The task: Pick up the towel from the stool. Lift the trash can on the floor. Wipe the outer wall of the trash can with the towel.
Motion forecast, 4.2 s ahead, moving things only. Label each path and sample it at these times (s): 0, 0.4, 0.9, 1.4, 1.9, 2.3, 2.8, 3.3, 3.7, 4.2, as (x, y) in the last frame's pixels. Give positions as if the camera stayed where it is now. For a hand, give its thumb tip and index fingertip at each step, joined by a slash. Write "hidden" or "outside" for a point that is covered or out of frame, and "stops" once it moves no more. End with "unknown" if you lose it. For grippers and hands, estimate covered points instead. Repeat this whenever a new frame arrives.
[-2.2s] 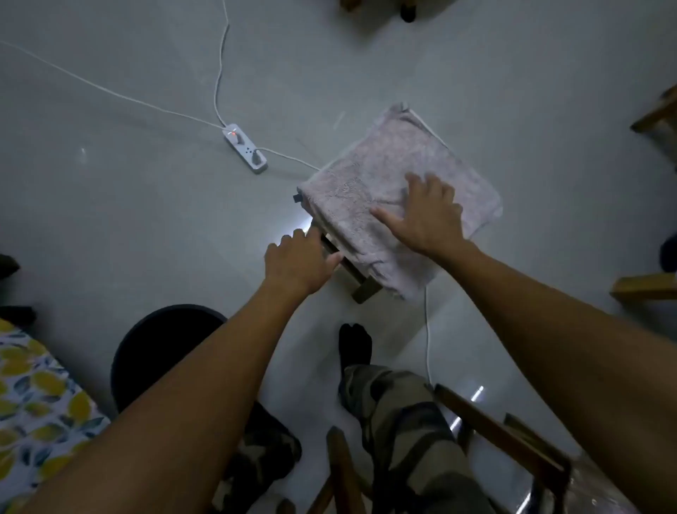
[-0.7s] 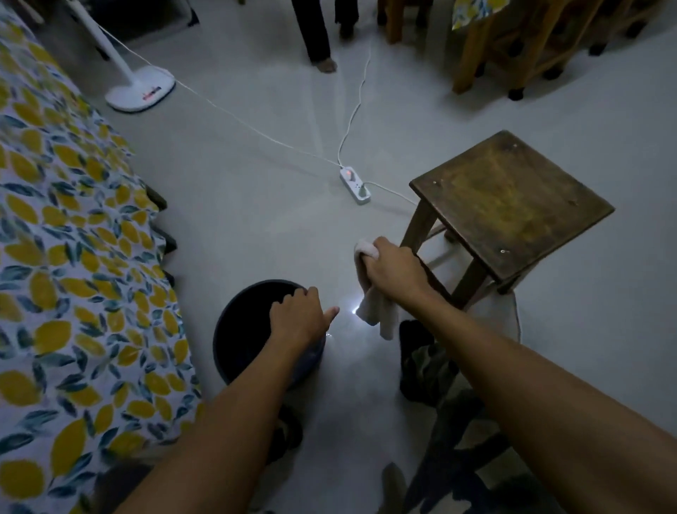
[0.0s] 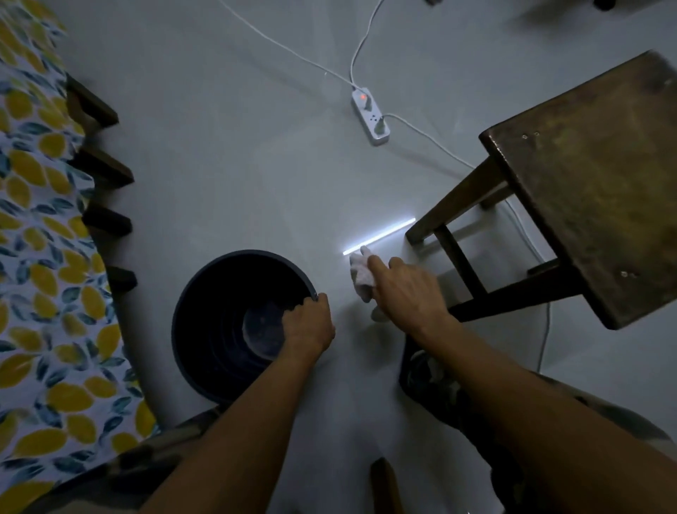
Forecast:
pale pink towel: (364, 278) (360, 267) (357, 262) (317, 283) (297, 274) (322, 247) (318, 249) (308, 269) (325, 247) (344, 275)
black plastic trash can: (245, 323) (255, 310) (307, 298) (299, 297) (297, 292) (300, 294) (299, 296) (298, 295) (300, 292) (296, 281)
left hand: (328, 320)/(320, 302) (284, 301)/(301, 284) (262, 301)/(253, 265) (295, 327)/(253, 258) (296, 322)/(251, 258) (298, 328)/(250, 261) (300, 328)/(251, 262) (303, 328)/(253, 267) (301, 329)/(254, 262) (277, 341)/(257, 301)
right hand: (369, 293)/(371, 249) (368, 270)/(376, 234) (373, 246)/(363, 234) (324, 277)/(321, 272) (284, 313)/(275, 289) (308, 260)/(316, 240) (295, 262)/(298, 237) (286, 301)/(286, 271) (330, 218)/(332, 224) (354, 238)/(361, 246)

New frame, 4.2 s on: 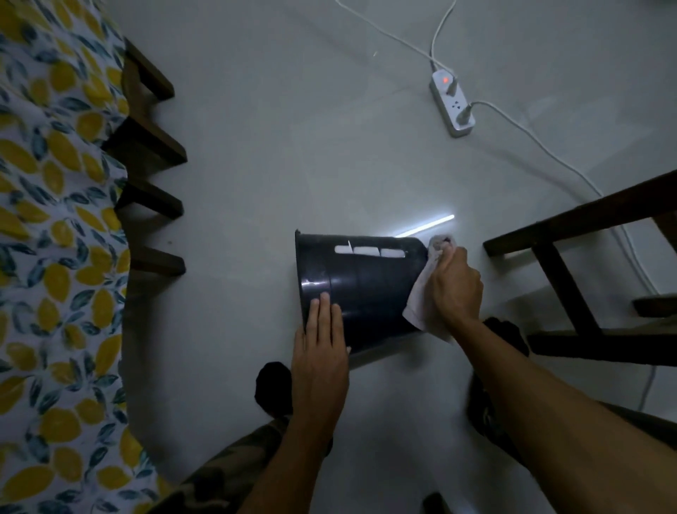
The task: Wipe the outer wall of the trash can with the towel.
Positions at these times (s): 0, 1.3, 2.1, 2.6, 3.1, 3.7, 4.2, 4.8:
pale pink towel: (427, 291) (407, 294) (367, 286) (382, 288) (387, 274) (416, 263) (438, 324) (416, 336)
black plastic trash can: (362, 288) (360, 315) (364, 314) (362, 312) (356, 309) (360, 247) (370, 299) (369, 350)
left hand: (346, 360)/(327, 313) (365, 368)/(310, 292) (368, 366)/(312, 291) (365, 364)/(311, 285) (362, 335)/(308, 256) (367, 308)/(323, 235) (365, 348)/(318, 318) (380, 364)/(320, 299)
right hand: (446, 250)/(449, 259) (381, 336)/(392, 300) (340, 314)/(341, 280) (365, 323)/(361, 290) (396, 238)/(398, 236) (444, 226)/(447, 238) (456, 307)/(465, 312) (392, 371)/(401, 346)

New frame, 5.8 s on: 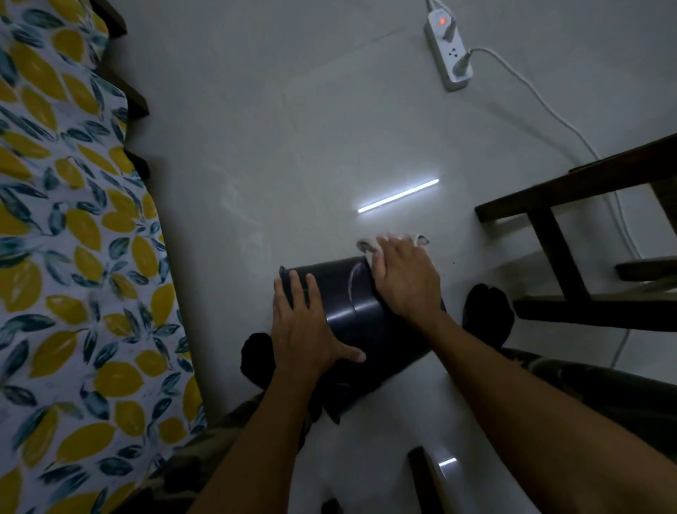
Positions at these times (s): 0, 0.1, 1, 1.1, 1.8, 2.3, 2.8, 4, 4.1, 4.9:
pale pink towel: (394, 246) (407, 263) (400, 302) (375, 284) (436, 281) (438, 299) (390, 277) (400, 278) (374, 281) (416, 268)
black plastic trash can: (358, 329) (361, 331) (379, 334) (382, 333) (369, 295) (358, 278) (362, 303) (366, 316) stops
left hand: (368, 354)/(306, 272) (370, 356)/(310, 273) (384, 371)/(332, 298) (390, 374)/(335, 297) (378, 309)/(319, 239) (348, 336)/(314, 305) (366, 312)/(325, 254) (381, 347)/(314, 267) (382, 339)/(314, 270) (382, 351)/(320, 267)
right hand: (378, 255)/(376, 244) (393, 283)/(395, 258) (378, 343)/(377, 308) (362, 320)/(355, 289) (463, 239)/(457, 250) (461, 269)/(461, 277) (366, 318)/(366, 296) (377, 320)/(377, 286) (348, 321)/(350, 286) (401, 285)/(405, 263)

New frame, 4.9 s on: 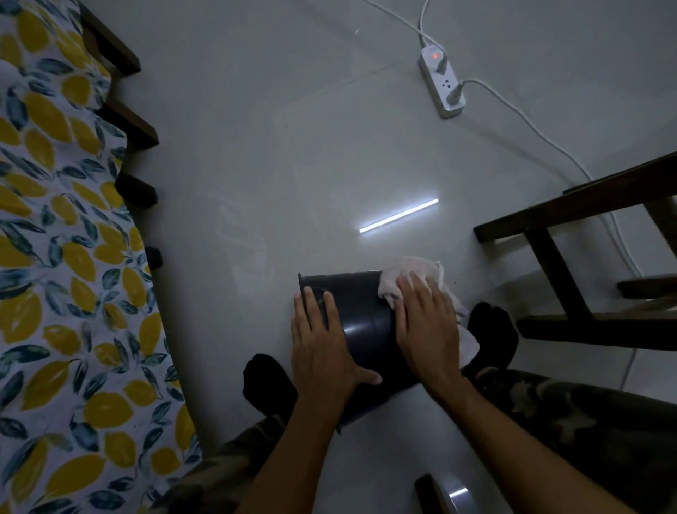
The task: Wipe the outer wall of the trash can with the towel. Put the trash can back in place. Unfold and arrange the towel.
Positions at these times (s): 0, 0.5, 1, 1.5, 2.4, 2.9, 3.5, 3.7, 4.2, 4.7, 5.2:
pale pink towel: (418, 288) (402, 290) (434, 319) (402, 306) (467, 337) (598, 436) hidden hidden hidden hidden hidden
black plastic trash can: (372, 339) (374, 333) (375, 332) (310, 279) (319, 279) stops
left hand: (386, 373)/(323, 289) (383, 363)/(323, 280) (394, 376)/(338, 284) (381, 312)/(361, 264) (440, 347)/(422, 303) (611, 391)/(637, 400) unknown
right hand: (404, 306)/(406, 284) (375, 285)/(373, 269) (453, 296)/(459, 285) (428, 284)/(413, 285) (506, 287)/(473, 294) unknown

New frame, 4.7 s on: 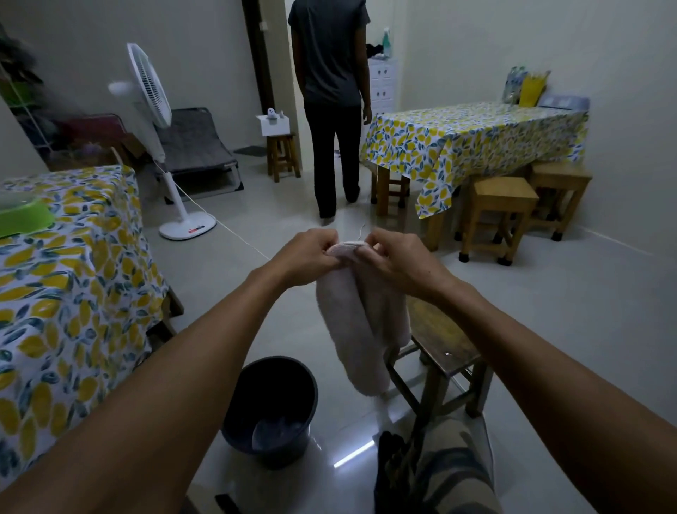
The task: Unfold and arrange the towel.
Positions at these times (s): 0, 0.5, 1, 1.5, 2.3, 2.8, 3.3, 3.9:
pale pink towel: (362, 313) (371, 319) (403, 328) (448, 309) (450, 333) (450, 336) stops
left hand: (347, 256)/(334, 258) (349, 262)/(346, 262) (342, 268)/(348, 264) (433, 255)/(440, 254) (448, 271)/(450, 271) (453, 273)/(451, 275) (452, 275)/(453, 275) (443, 277)/(444, 280)
right hand: (357, 247)/(364, 252) (426, 330)/(421, 330) (459, 311)/(451, 332) (505, 312)/(499, 327) (521, 323)/(522, 340) (520, 326)/(518, 328) (520, 326)/(524, 330) (519, 326)/(525, 331)

